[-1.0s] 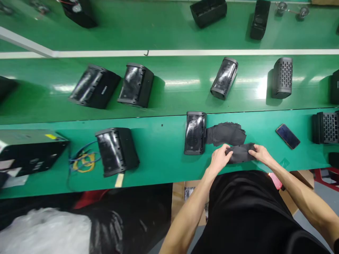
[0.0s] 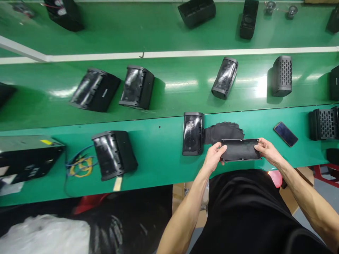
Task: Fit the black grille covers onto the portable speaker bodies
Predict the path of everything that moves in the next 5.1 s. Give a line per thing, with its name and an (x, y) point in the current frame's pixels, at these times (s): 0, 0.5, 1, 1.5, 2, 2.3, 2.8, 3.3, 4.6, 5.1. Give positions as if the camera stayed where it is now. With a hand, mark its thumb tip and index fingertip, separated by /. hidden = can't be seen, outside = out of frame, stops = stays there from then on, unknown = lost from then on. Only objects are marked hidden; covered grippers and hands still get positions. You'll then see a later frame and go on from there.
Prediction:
black perforated grille cover: (240, 150) (242, 150) (245, 151) (244, 150) (245, 149) (245, 149) (244, 149) (244, 148) (215, 133) (211, 138)
black portable speaker body: (225, 78) (225, 78) (225, 78) (225, 78) (225, 78) (225, 78) (225, 78) (225, 78) (225, 78) (233, 72)
black fabric liner: (240, 150) (242, 151) (245, 151) (244, 151) (245, 150) (245, 150) (244, 149) (244, 149) (217, 134) (214, 138)
left hand: (229, 145)/(223, 151) (230, 147)/(226, 149) (231, 148)/(227, 149) (231, 147)/(227, 149) (230, 147)/(228, 148) (231, 146)/(228, 148) (230, 145)/(228, 148) (230, 144)/(228, 148) (204, 139)/(215, 132) (200, 144)/(215, 134)
right hand: (253, 146)/(257, 145) (255, 143)/(260, 146) (257, 143)/(261, 145) (257, 144)/(261, 145) (257, 144)/(262, 145) (257, 145)/(262, 145) (256, 146)/(261, 145) (256, 147)/(261, 144) (250, 96)/(255, 97) (249, 76)/(250, 78)

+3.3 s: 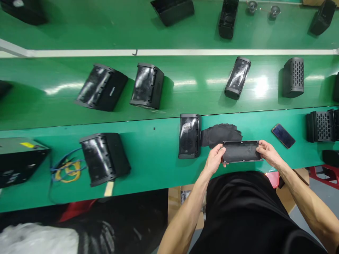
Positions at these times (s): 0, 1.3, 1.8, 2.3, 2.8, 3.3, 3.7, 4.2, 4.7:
black perforated grille cover: (242, 151) (215, 136) (212, 141) (222, 147) (226, 149) (226, 148) (230, 145) (223, 132) (237, 146)
black portable speaker body: (237, 78) (237, 78) (238, 76) (238, 105) (239, 173) (230, 161) (233, 154) (227, 133) (240, 140)
black fabric liner: (242, 152) (215, 137) (212, 141) (222, 148) (226, 150) hidden hidden hidden hidden
left hand: (228, 147)/(226, 150) (202, 142)/(212, 134) (197, 147)/(213, 136) (202, 151)/(225, 136) (214, 151)/(233, 138) (219, 152)/(236, 130) (219, 143)/(245, 132) (216, 128)/(225, 116) (219, 138)/(205, 103)
right hand: (254, 149)/(259, 146) (249, 97)/(254, 99) (248, 78)/(248, 80) unknown

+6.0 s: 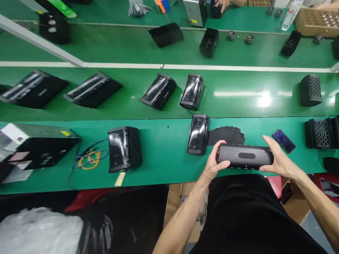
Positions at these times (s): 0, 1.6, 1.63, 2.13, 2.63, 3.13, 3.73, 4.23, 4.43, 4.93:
black perforated grille cover: (245, 167) (274, 87) stops
black portable speaker body: (245, 155) (269, 89) stops
black perforated grille cover: hidden hidden hidden (308, 133) (301, 131) (255, 124) (254, 124) (254, 124) (254, 124) (254, 127)
stack of black grille covers: (319, 133) (319, 133) (319, 133) (306, 134) (299, 133) (255, 125) stops
black fabric liner: hidden hidden hidden hidden hidden (230, 139) (230, 140) (244, 142) (254, 129) (254, 129)
right hand: (255, 168)/(258, 139) (276, 106)/(276, 111) (281, 110)/(280, 115) (309, 137)/(306, 140) (298, 142)/(297, 146) (262, 127)/(264, 125) (238, 147)/(237, 149) (253, 134)/(256, 141) (262, 125)/(264, 132) (267, 127)/(267, 126)

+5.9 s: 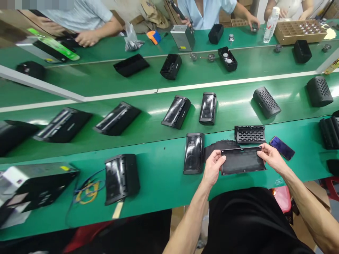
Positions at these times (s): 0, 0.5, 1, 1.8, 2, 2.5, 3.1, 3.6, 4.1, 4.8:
black portable speaker body: (208, 109) (208, 109) (208, 109) (208, 109) (208, 109) (208, 109) (208, 109) hidden hidden (221, 160)
black perforated grille cover: (243, 159) (242, 162) (241, 160) (239, 159) (238, 158) (236, 157) (218, 146) (198, 156) (201, 161) (215, 164)
black fabric liner: (243, 160) (242, 163) (241, 161) (239, 160) (238, 159) (236, 158) (217, 147) (199, 157) (202, 161) hidden
left hand: (227, 156)/(223, 155) (225, 156)/(225, 158) (224, 155)/(224, 156) (221, 156)/(219, 153) (220, 155)/(219, 153) (218, 153)/(219, 151) (205, 154)/(218, 139) (176, 161)/(201, 147) (177, 160)/(212, 146) (200, 155)/(230, 135)
right hand: (256, 152)/(259, 151) (254, 151)/(258, 153) (255, 153)/(258, 153) (255, 159)/(257, 150) (255, 158)/(255, 150) (253, 154)/(254, 152) (237, 147)/(241, 150) unknown

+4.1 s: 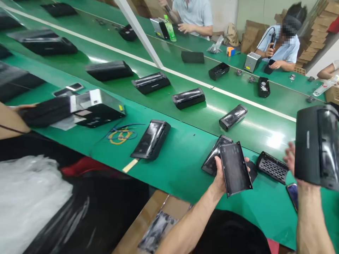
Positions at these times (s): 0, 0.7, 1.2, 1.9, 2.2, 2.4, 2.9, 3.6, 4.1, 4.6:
black portable speaker body: hidden (266, 177) (260, 175) (262, 174) (259, 164) (267, 163) (270, 172) (258, 202) (255, 214) (253, 211)
black perforated grille cover: (236, 169) (249, 179) (250, 174) (253, 175) (251, 169) (259, 170) (264, 185) (252, 212) (251, 231) (250, 225)
left hand: (215, 156)/(248, 160) (242, 164)/(270, 160) (245, 160)/(265, 160) (252, 159)/(265, 158) (250, 157)/(255, 149) (251, 154)/(254, 146) (252, 170)/(251, 140) (251, 202)/(250, 173) (235, 212)/(234, 189) unknown

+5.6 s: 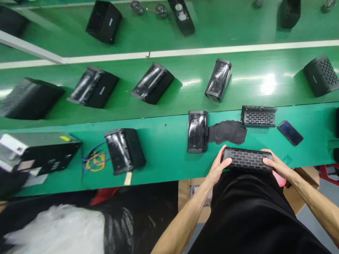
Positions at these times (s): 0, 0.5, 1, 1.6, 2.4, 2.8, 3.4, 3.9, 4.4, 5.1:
black portable speaker body: (248, 162) (277, 70) (288, 74) stops
black perforated grille cover: (248, 158) (282, 67) (292, 72) stops
black perforated grille cover: (259, 116) (259, 116) (259, 116) (259, 116) (259, 116) (256, 118) (255, 134) (254, 144) (253, 142) (252, 140)
black fabric liner: (231, 133) (231, 133) (231, 133) (232, 134) (258, 120) (256, 122) (254, 135) (254, 144) (253, 143) (252, 140)
left hand: (230, 158)/(226, 145) outside/(238, 202) (213, 192)/(243, 190) (227, 148)/(226, 134) (249, 113)/(247, 107) (243, 118)/(240, 117) (241, 126)/(233, 132) (240, 136)/(233, 137) (237, 136)/(234, 137) (235, 134)/(232, 134)
right hand: (263, 159)/(260, 152) (289, 69)/(278, 74) (280, 97)/(284, 97) (241, 142)/(243, 146) (268, 117)/(271, 122) (270, 118)/(271, 119) (270, 129)/(272, 129) (271, 135)/(274, 141) (269, 136)/(271, 138) (268, 135)/(270, 138)

